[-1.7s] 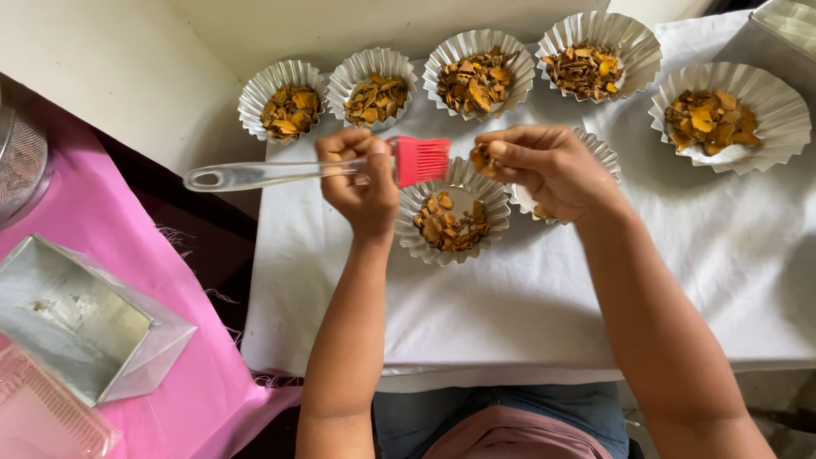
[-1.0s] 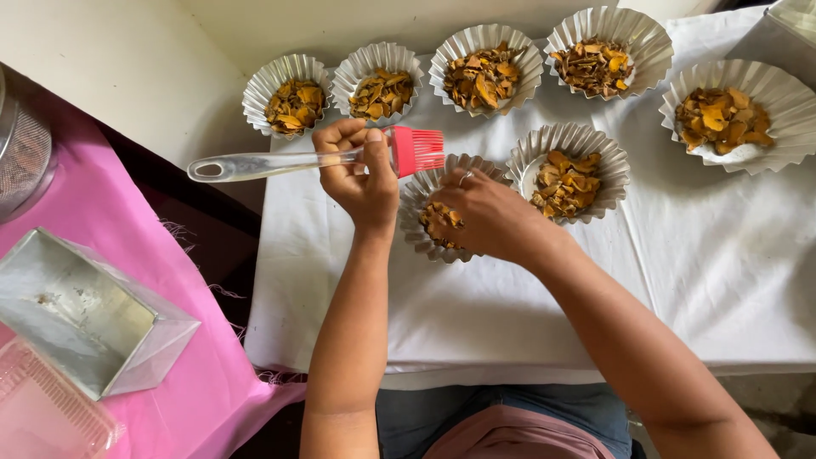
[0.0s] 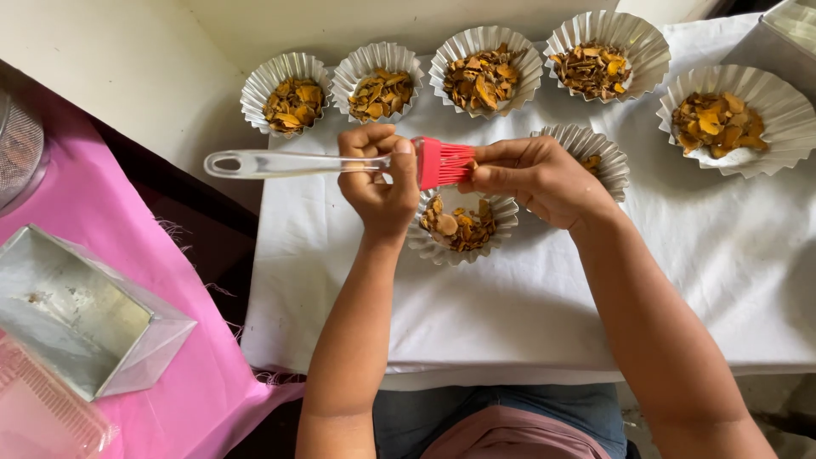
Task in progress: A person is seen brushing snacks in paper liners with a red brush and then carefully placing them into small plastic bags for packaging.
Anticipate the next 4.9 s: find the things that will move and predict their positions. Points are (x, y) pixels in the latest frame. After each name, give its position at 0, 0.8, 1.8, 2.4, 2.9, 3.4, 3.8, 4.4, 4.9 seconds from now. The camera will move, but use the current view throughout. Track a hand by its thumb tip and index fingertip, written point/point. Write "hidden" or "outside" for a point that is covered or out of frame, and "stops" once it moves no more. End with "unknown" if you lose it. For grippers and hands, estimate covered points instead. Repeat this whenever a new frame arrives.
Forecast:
red silicone brush with clear handle: (344, 164) (341, 173) (338, 176) (376, 183) (349, 172) (340, 171) (344, 172) (345, 170) (331, 165)
left hand: (400, 140)/(389, 134) (395, 142)/(380, 132) (398, 141)/(386, 136) (428, 153)/(420, 153) (409, 148)/(397, 136) (398, 139)/(389, 132) (403, 141)/(392, 133) (404, 140)/(393, 131) (393, 143)/(381, 134)
right hand: (476, 177)/(464, 159) (558, 184)/(559, 165) (464, 204)/(460, 194) (483, 165)/(475, 159) (580, 180)/(565, 167) (464, 252)/(470, 226) (464, 229)/(474, 223) (469, 220)/(478, 220) (471, 196)/(468, 190)

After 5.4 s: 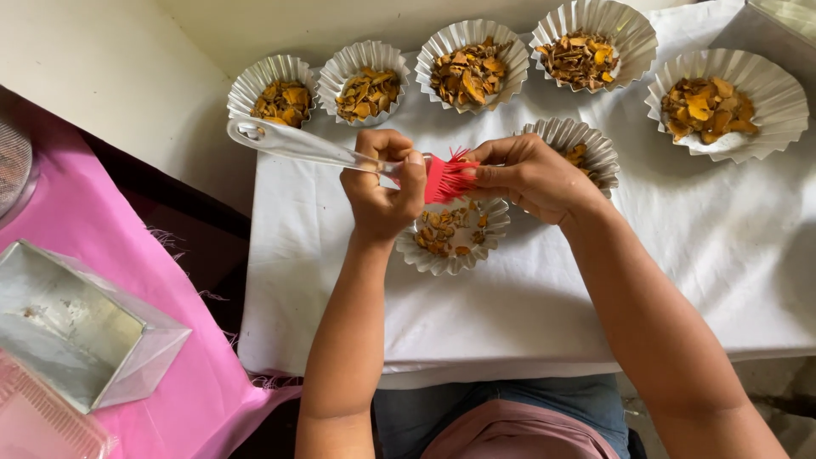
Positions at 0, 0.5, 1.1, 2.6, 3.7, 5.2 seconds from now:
red silicone brush with clear handle: (351, 158) (332, 146) (334, 146) (322, 154) (336, 164) (435, 152)
pinch of dried orange slices: (468, 171) (530, 159) hidden hidden hidden hidden
left hand: (412, 152)/(405, 148) (399, 149)/(392, 146) (394, 140)/(388, 135) (382, 135)/(373, 129) (394, 145)/(384, 139) (467, 184)/(459, 186)
right hand: (468, 174)/(462, 169) (535, 170)/(528, 160) (466, 274)/(462, 228) (446, 230)/(454, 222) (465, 171)/(458, 167) (551, 151)/(544, 153)

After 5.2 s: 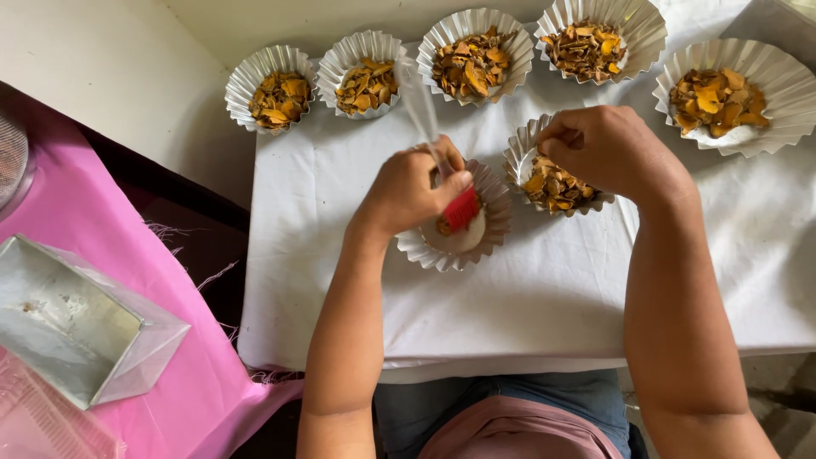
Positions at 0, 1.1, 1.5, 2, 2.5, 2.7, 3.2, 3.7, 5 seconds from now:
red silicone brush with clear handle: (433, 147) (332, 118) (334, 117) (332, 119) (323, 135) (343, 136) (330, 165) (370, 137) (334, 113)
left hand: (467, 179)/(459, 181) (386, 114)/(378, 114) (388, 115)/(380, 115) (390, 115)/(381, 114) (374, 117)/(368, 111) (404, 127)/(394, 123) (410, 144)/(403, 144) (424, 145)/(419, 139) (390, 127)/(385, 123)
right hand: (553, 144)/(545, 147) (443, 215)/(451, 197) (454, 202)/(460, 207) (447, 199)/(451, 193) (468, 164)/(465, 161) (472, 156)/(468, 152) (463, 159)/(464, 154) (576, 152)/(567, 145) (437, 206)/(455, 186)

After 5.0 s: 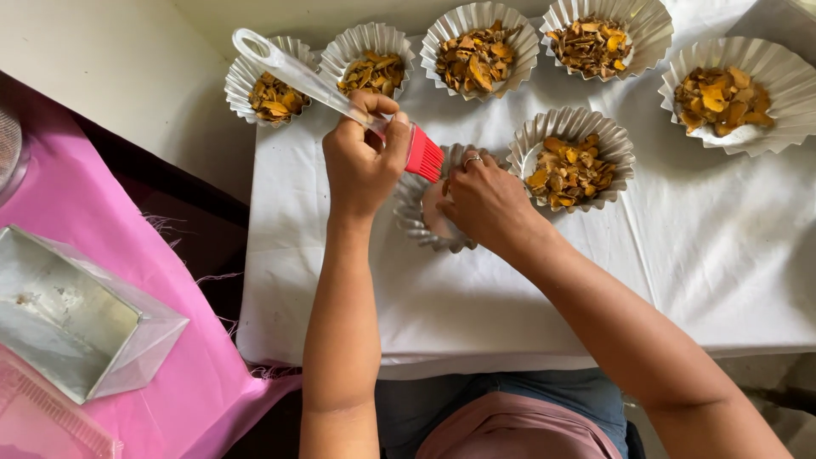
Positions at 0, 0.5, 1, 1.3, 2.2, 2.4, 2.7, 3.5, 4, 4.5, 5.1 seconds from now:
red silicone brush with clear handle: (342, 105) (346, 105) (342, 105) (335, 107) (340, 120) (413, 131) (397, 120) (332, 108) (347, 108) (342, 116) (342, 109)
left hand: (399, 120)/(394, 116) (399, 120)/(394, 115) (395, 119)/(390, 112) (391, 115)/(384, 110) (409, 127)/(405, 122) (450, 168)/(444, 170) (444, 146)/(437, 151) (396, 103)/(390, 110) (408, 107)/(399, 114) stops
right hand: (442, 202)/(461, 182) (444, 193)/(450, 182) (455, 190)/(453, 189) (457, 185)/(455, 180) (528, 142)/(524, 127) (584, 160)/(576, 153) (600, 148)/(583, 150) (438, 203)/(442, 185) (447, 188)/(451, 191) (465, 147)/(467, 139) (582, 131)/(582, 128)

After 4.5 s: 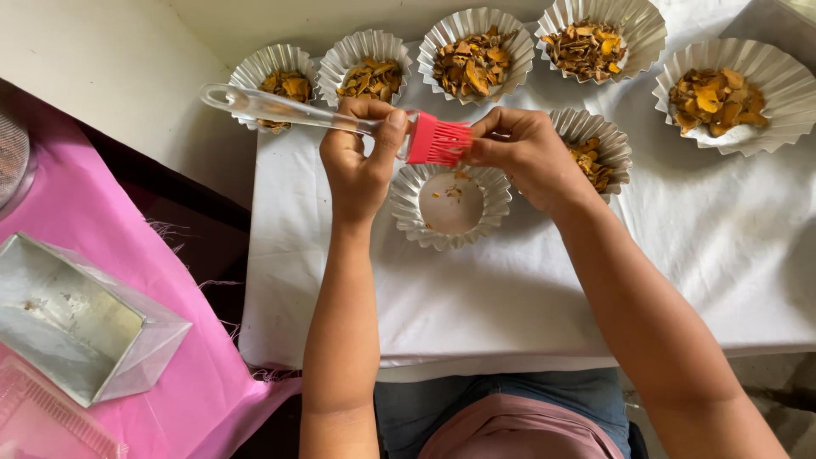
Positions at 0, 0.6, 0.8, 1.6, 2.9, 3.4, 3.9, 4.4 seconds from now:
red silicone brush with clear handle: (340, 121) (340, 114) (345, 114) (358, 115) (324, 122) (314, 120) (292, 139) (311, 133)
fluted metal tin: (450, 195) (450, 195) (450, 195) (450, 195) (450, 195) (450, 195) (451, 172) (781, 263)
left hand: (399, 110)/(393, 117) (398, 111)/(393, 117) (407, 115)/(401, 120) (420, 124)/(412, 131) (377, 105)/(377, 115) (376, 101)/(373, 109) (352, 98)/(349, 107) (367, 103)/(365, 108)
right hand: (462, 149)/(464, 142) (577, 133)/(577, 130) (550, 147)/(555, 139) (475, 162)/(474, 153) (485, 131)/(487, 132) (498, 225)/(491, 187) (484, 224)/(475, 215) (788, 344)/(783, 315)

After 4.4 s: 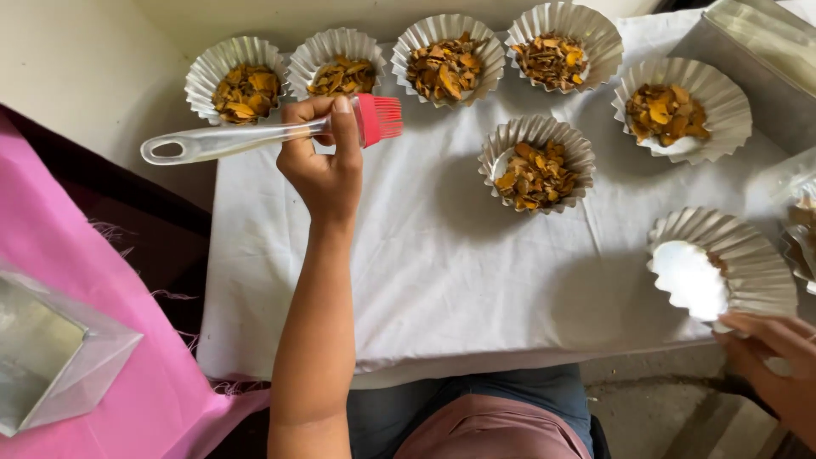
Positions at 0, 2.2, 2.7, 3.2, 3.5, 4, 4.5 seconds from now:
red silicone brush with clear handle: (278, 134) (286, 139) (286, 139) (291, 132) (285, 136) (298, 144) (305, 120)
fluted metal tin: (720, 265) (741, 262) (741, 262) (741, 262) (758, 256) (800, 253) (800, 253)
fluted metal tin: (537, 164) (537, 164) (537, 164) (537, 164) (537, 164) (537, 164) (472, 198)
clear plastic bag of dried slices: (798, 210) hidden hidden outside outside hidden hidden
fluted metal tin: (803, 255) hidden hidden outside outside hidden hidden
left hand: (338, 104)/(336, 110) (349, 104)/(343, 115) (351, 106)/(345, 117) (349, 105)/(345, 115) (345, 107)/(341, 116) (326, 104)/(318, 89) (315, 92)/(286, 60)

